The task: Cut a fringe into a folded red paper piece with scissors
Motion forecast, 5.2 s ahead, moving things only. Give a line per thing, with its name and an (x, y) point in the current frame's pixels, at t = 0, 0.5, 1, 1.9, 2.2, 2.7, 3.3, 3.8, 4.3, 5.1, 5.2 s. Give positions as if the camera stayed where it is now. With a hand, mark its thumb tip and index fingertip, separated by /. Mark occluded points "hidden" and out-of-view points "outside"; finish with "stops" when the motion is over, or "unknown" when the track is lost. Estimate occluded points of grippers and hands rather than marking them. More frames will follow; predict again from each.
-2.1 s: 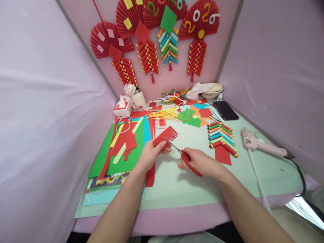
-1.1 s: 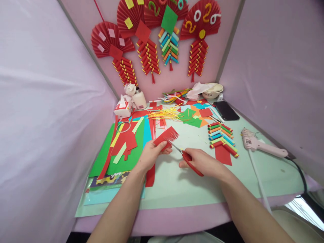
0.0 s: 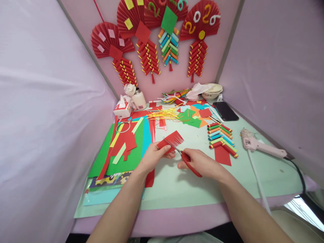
fringed red paper piece: (170, 141) (170, 141) (170, 140) (165, 136) (165, 136) (166, 136) (166, 137) (170, 139) (170, 139) (165, 136) (166, 136)
left hand: (171, 146)/(174, 148) (171, 145)/(174, 147) (170, 146)/(173, 147) (167, 142)/(169, 142) (167, 141)/(169, 142) (167, 142)/(169, 144) (167, 143)/(169, 144) (171, 146)/(174, 148) (171, 145)/(173, 148) (166, 141)/(169, 143) (167, 142)/(169, 143)

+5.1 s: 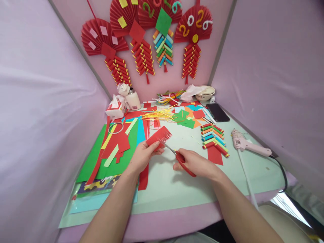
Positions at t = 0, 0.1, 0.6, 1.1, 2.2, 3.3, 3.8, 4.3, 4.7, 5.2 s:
fringed red paper piece: (159, 137) (160, 137) (160, 138) (160, 138) (164, 140) (160, 137) (161, 137) (161, 137) (165, 140) (165, 139)
left hand: (160, 142)/(163, 144) (161, 143)/(163, 145) (161, 143)/(164, 145) (161, 144)/(164, 145) (165, 146)/(167, 148) (161, 142)/(164, 145) (161, 144)/(164, 145) (161, 144)/(164, 146) (165, 147)/(168, 148) (164, 146)/(167, 148)

